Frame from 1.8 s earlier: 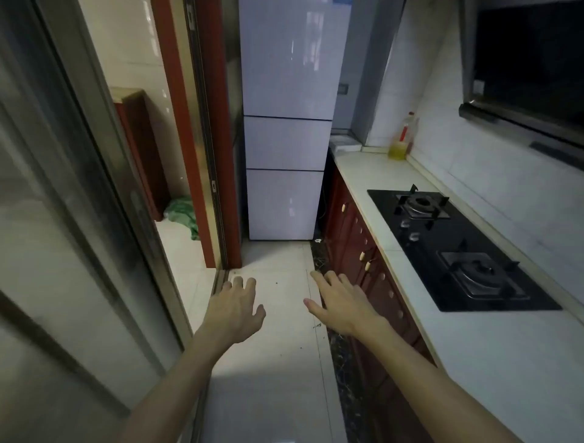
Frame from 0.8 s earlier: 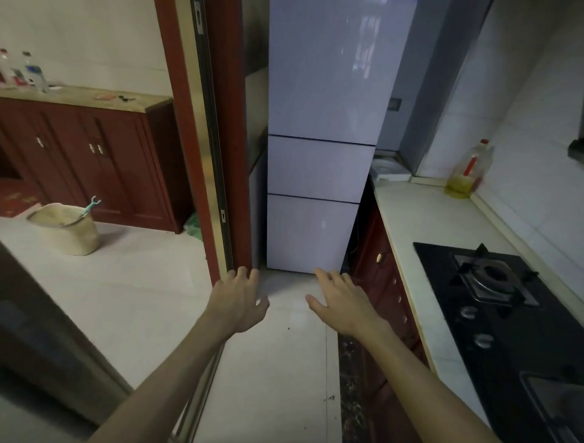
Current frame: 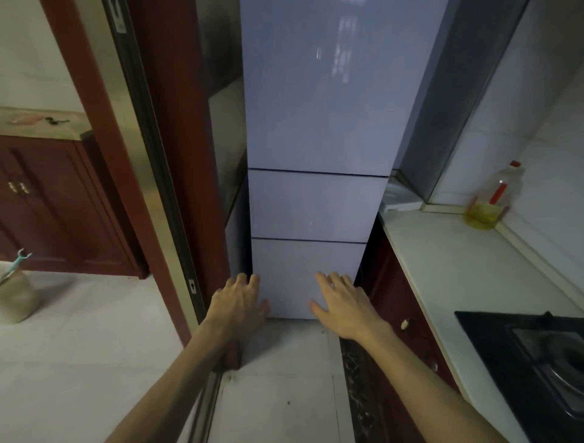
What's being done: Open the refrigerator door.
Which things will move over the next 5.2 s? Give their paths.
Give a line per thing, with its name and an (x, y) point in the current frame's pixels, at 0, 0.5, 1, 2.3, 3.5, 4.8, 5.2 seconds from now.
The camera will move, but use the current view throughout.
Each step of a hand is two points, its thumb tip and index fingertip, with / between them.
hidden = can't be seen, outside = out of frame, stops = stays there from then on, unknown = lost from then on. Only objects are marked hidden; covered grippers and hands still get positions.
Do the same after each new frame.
white upper refrigerator door: (333, 73) (333, 73) (333, 73) (305, 30) (315, 27) (396, 34) (430, 32)
left hand: (269, 297)/(258, 278) (278, 213)/(268, 205) (265, 143)/(255, 140) (273, 90)/(247, 67) (274, 88)/(246, 73) (336, 131)/(296, 95) (403, 152)/(366, 113)
right hand: (309, 297)/(316, 271) (307, 211)/(311, 196) (293, 117)/(295, 100) (238, 26)/outside (237, 26)/outside (324, 34)/outside (415, 33)/outside

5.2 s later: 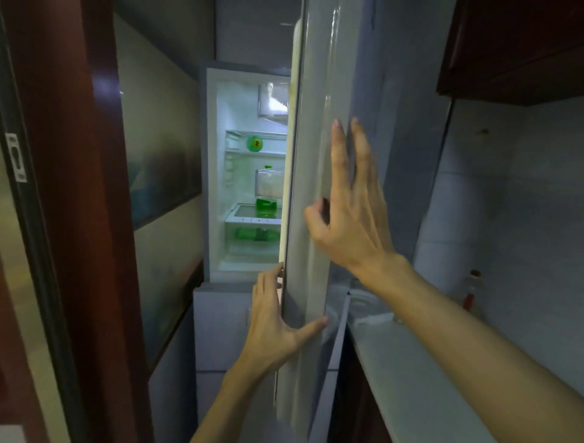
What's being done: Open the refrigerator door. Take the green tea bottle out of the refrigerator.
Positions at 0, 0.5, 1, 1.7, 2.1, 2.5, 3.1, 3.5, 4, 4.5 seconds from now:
white upper refrigerator door: (330, 206) (397, 205) (428, 212) (436, 204) (434, 201) (432, 198) (436, 212) stops
left hand: (331, 317)/(290, 263) (444, 355)/(400, 281) (539, 381)/(501, 294) (571, 373)/(534, 289) (575, 373)/(544, 290) (580, 373)/(547, 290) (454, 303)/(443, 259) (308, 284)/(295, 261) (215, 295)/(208, 272) (212, 277)/(209, 263)
right hand: (321, 198)/(345, 124) (418, 197)/(482, 121) (534, 207)/outside (570, 209)/outside (579, 212)/outside (578, 213)/outside (522, 179)/(564, 123) (337, 229)/(341, 191) (269, 286)/(272, 259) (252, 275)/(262, 253)

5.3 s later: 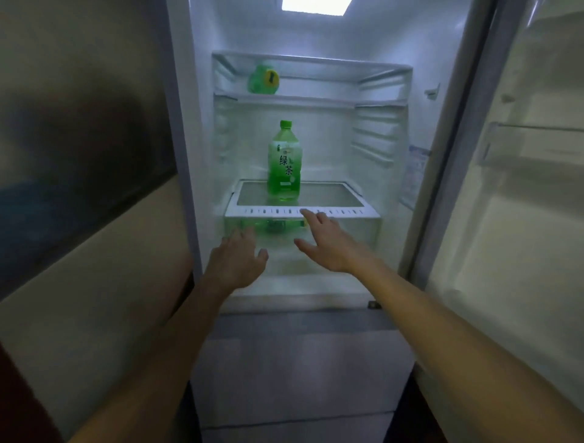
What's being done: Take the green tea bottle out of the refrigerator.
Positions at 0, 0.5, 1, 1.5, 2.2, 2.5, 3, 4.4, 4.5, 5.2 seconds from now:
large green tea bottle: (285, 163) (285, 163) (285, 163) (286, 165) (290, 156) (290, 158) (292, 177) (276, 333) (287, 353) hidden
green bottle cap: (286, 124) (286, 124) (286, 124) (285, 123) (293, 109) (292, 106) (296, 114) (261, 240) (290, 274) hidden
left hand: (265, 247)/(249, 225) (277, 202)/(266, 188) (282, 186)/(269, 178) (292, 181)/(276, 174) (289, 186)/(276, 169) (291, 190)/(277, 172) (297, 219)/(279, 190) outside/(244, 376) outside/(254, 406) unknown
right hand: (295, 239)/(303, 207) (296, 186)/(303, 159) (282, 164)/(297, 128) (280, 163)/(292, 130) (287, 152)/(298, 124) (286, 153)/(298, 120) (289, 173)/(301, 130) (240, 412)/(287, 258) outside/(311, 281) unknown

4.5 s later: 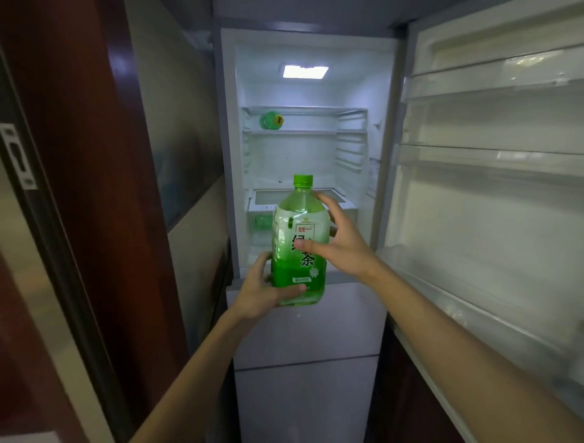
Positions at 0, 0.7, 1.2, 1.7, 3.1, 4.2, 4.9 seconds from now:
large green tea bottle: (300, 244) (412, 353) outside hidden hidden hidden hidden
green bottle cap: (303, 181) (428, 238) outside hidden hidden hidden hidden
left hand: (304, 292)/(288, 259) outside/(378, 369) outside unknown
right hand: (295, 245)/(308, 197) (421, 367)/(424, 263) outside/(546, 362) unknown

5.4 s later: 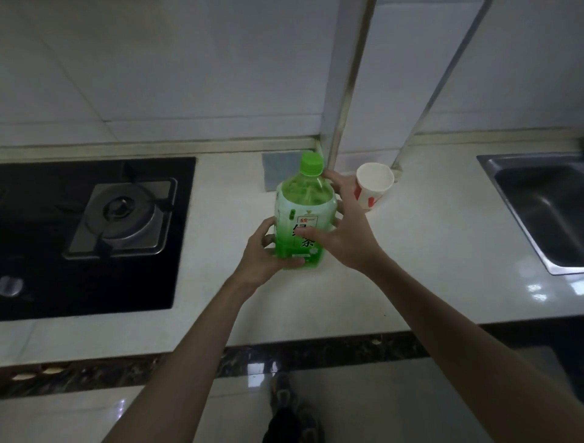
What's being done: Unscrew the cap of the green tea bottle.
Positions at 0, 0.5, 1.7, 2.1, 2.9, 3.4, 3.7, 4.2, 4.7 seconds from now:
large green tea bottle: (305, 216) (303, 245) (293, 246) (292, 248) (298, 250) (297, 254) (298, 251) (297, 250) (294, 254)
green bottle cap: (312, 164) (309, 212) (292, 209) (292, 208) hidden hidden hidden hidden hidden
left hand: (301, 267)/(289, 226) (306, 277)/(288, 243) (317, 262)/(297, 224) (314, 263)/(297, 229) stops
right hand: (297, 230)/(317, 175) (297, 256)/(314, 213) (286, 219)/(318, 235) (285, 208)/(313, 232) (294, 234)/(283, 211) (306, 246)/(288, 223) (317, 249)/(292, 231) (283, 211)/(304, 210) (292, 245)/(289, 221)

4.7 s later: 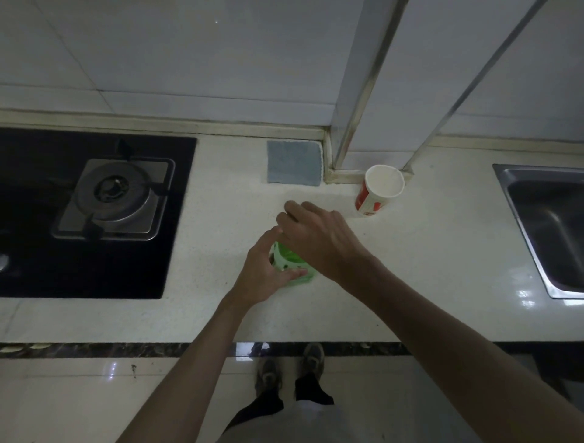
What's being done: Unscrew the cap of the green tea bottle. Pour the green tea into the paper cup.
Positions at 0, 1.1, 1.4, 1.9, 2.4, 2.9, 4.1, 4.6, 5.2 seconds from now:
large green tea bottle: (291, 260) (300, 254) (302, 254) (304, 252) (304, 252) (303, 253) (307, 191) (344, 30) outside
green bottle cap: hidden (370, 277) (378, 292) (376, 289) (378, 289) (378, 289) (378, 289) hidden hidden
red and white paper cup: (380, 189) (380, 189) (380, 189) (380, 189) (380, 189) (382, 185) (400, 175) (518, 31) outside
left hand: (308, 270)/(294, 231) (308, 272)/(299, 229) (309, 272)/(300, 229) (311, 273)/(301, 229) (312, 272)/(301, 227) (312, 272)/(298, 227) (321, 210)/(305, 159) (382, 54)/outside outside
right hand: (289, 252)/(289, 227) (362, 285)/(369, 282) (372, 301)/(375, 290) (371, 301)/(374, 284) (374, 222)/(407, 197) (365, 198)/(391, 178) (390, 191)/(407, 147) (518, 34)/outside outside

